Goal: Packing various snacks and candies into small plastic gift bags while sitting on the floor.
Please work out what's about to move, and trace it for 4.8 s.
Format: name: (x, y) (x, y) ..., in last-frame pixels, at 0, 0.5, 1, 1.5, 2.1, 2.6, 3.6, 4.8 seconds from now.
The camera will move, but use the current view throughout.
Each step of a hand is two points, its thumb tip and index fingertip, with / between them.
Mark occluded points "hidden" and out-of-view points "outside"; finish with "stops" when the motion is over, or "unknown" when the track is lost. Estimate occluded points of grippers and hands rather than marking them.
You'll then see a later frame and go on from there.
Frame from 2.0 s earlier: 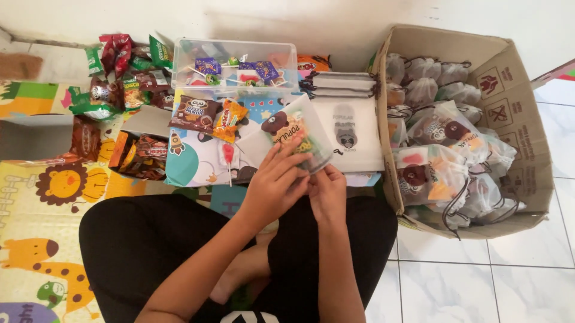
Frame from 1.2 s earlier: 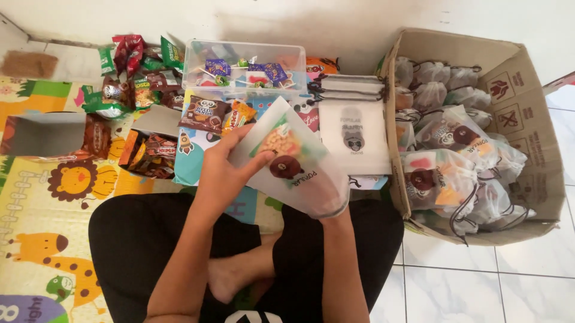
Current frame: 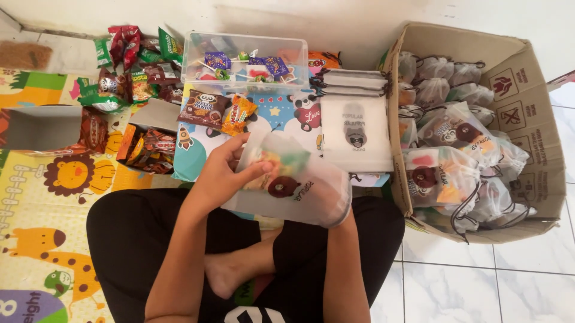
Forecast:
frosted bear-print drawstring bag: (287, 179) (294, 166) (295, 153) (280, 147) (277, 136) (263, 140) (243, 127) (263, 143)
green snack packet: (279, 169) (293, 147) (301, 134) (284, 131) stops
brown chocolate snack packet: (204, 109) (204, 109) (204, 109) (204, 109) (204, 109) (204, 109) (232, 159) (262, 165)
left hand: (269, 168)/(263, 138) (256, 183)/(253, 172) (270, 167)/(265, 166) (253, 154)/(247, 146) (248, 162)/(257, 143) (268, 191)/(264, 166) (254, 185)/(254, 180) (250, 188)/(255, 180)
right hand: (340, 199)/(339, 188) (328, 200)/(328, 187) (307, 174)/(308, 158) (313, 181)/(310, 158) (326, 160)/(317, 156) (263, 165)/(261, 178) (207, 167)/(226, 137) (285, 185)/(289, 178)

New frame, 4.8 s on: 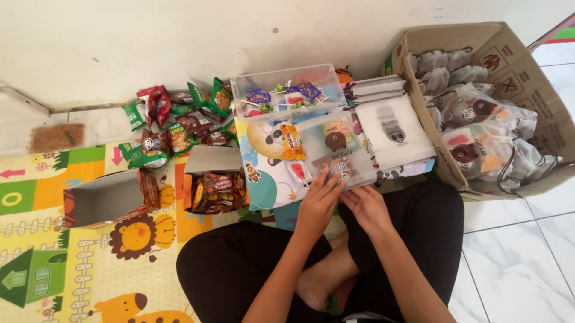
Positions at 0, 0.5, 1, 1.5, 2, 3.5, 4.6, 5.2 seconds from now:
brown chocolate snack packet: (336, 170) (323, 151) (321, 145) (318, 153) stops
red lollipop in clear wrapper: (297, 170) (297, 170) (297, 170) (297, 170) (297, 170) (339, 195) (362, 190) (345, 168)
left hand: (340, 190)/(345, 181) (341, 193)/(348, 182) (338, 191)/(346, 178) (311, 192)/(321, 169) (319, 187)/(323, 172) (280, 181)/(293, 185) (338, 190)/(347, 183) (339, 192)/(347, 185)
right hand: (352, 184)/(351, 178) (347, 178)/(345, 167) (345, 188)/(343, 164) (356, 180)/(345, 173) (316, 158)/(327, 136) (347, 194)/(351, 189) (373, 189)/(370, 188) (358, 182)/(355, 177)

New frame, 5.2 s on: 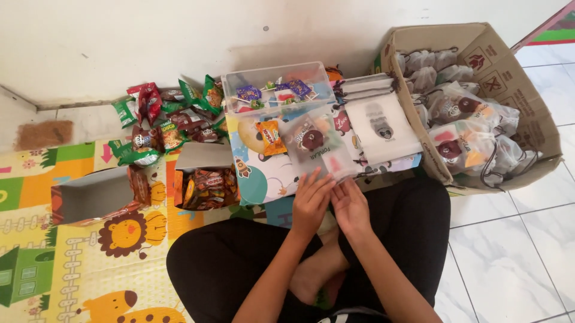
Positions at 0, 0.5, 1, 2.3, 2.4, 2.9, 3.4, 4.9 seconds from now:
red lollipop in clear wrapper: (334, 164) (335, 166) (338, 166) (331, 143) (329, 142) (327, 143) (325, 137) (325, 137)
left hand: (328, 186)/(336, 180) (332, 188)/(340, 181) (332, 188)/(339, 181) (328, 184)/(336, 172) (328, 184)/(337, 173) (328, 186)/(336, 176) (328, 188)/(337, 178) (302, 179)/(299, 168)
right hand: (347, 177)/(344, 172) (340, 176)/(343, 174) (347, 177)/(347, 172) (346, 172)/(344, 155) (347, 172)/(344, 156) (346, 170)/(343, 157) (342, 176)/(346, 166) (281, 157)/(277, 149)

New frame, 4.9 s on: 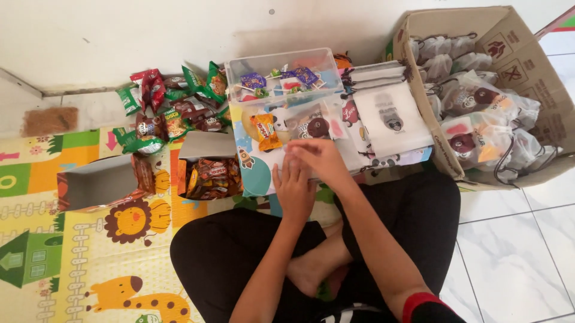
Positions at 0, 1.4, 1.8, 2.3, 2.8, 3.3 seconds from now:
brown chocolate snack packet: (310, 128) (310, 128) (321, 129) (322, 120) (329, 111) (333, 104)
red lollipop in clear wrapper: (336, 128) (336, 128) (339, 127) (337, 120) (342, 118) (342, 114)
orange snack packet: (265, 131) (350, 180) (341, 175) (326, 155) (329, 148) (327, 146)
left hand: (311, 173)/(308, 162) (329, 177)/(334, 167) (331, 179)/(337, 168) (324, 180)/(335, 171) (322, 175)/(330, 170) (304, 170)/(317, 159)
right hand: (290, 150)/(286, 142) (350, 187)/(356, 171) (337, 182)/(351, 172) (334, 186)/(341, 166) (364, 162)/(367, 163) (382, 155)/(380, 159)

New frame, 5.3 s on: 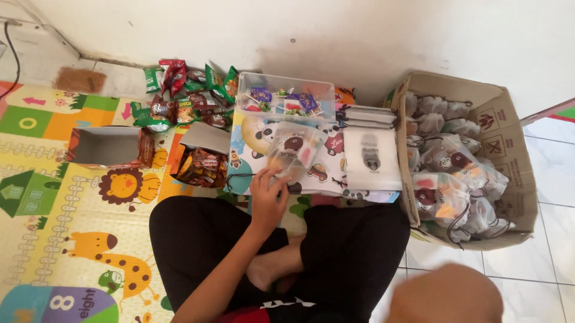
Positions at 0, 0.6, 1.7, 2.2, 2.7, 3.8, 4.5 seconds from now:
frosted bear-print drawstring bag: (293, 151) (282, 162) (273, 156) (271, 155) (271, 157) (271, 162) (268, 166)
brown chocolate snack packet: (288, 146) (287, 157) (279, 154) (276, 153) (277, 154) (279, 161) (274, 169)
red lollipop in clear wrapper: (305, 155) (280, 171) (259, 156) (255, 152) (256, 151) (259, 153) (255, 157)
orange snack packet: (278, 165) (264, 148) (273, 135) (275, 135) (277, 137) (282, 143) (280, 150)
left hand: (284, 185)/(291, 179) (283, 210)/(286, 198) (262, 188)/(261, 178) (246, 184)/(250, 178) (242, 181)/(243, 173) (239, 178)/(240, 170) (237, 174)/(240, 173)

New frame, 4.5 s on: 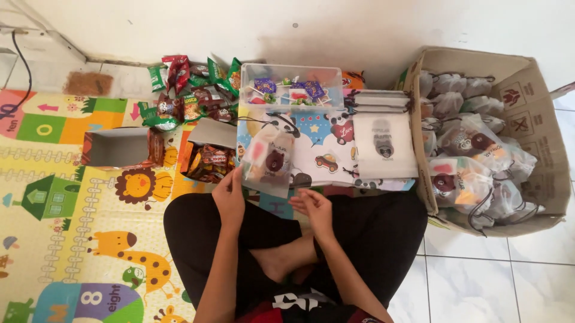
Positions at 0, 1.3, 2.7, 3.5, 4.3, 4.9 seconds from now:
frosted bear-print drawstring bag: (270, 160) (483, 101) (490, 117) stops
brown chocolate snack packet: (278, 161) (491, 94) hidden hidden hidden hidden
frosted bear-print drawstring bag: hidden (398, 142) (361, 185) (316, 141) (329, 151) (333, 152)
frosted bear-print drawstring bag: hidden hidden hidden (334, 184) (396, 134) (395, 137)
left hand: (240, 169)/(243, 167) (320, 162)/(323, 158) (358, 184)/(345, 146) (298, 149)/(294, 148) (298, 151)/(284, 132) (304, 161)/(315, 146)
right hand: (304, 193)/(301, 188) (512, 118)/(503, 124) (404, 148)/(392, 149) (347, 181)/(352, 170) (428, 106)/(432, 98) (362, 135)/(367, 121)

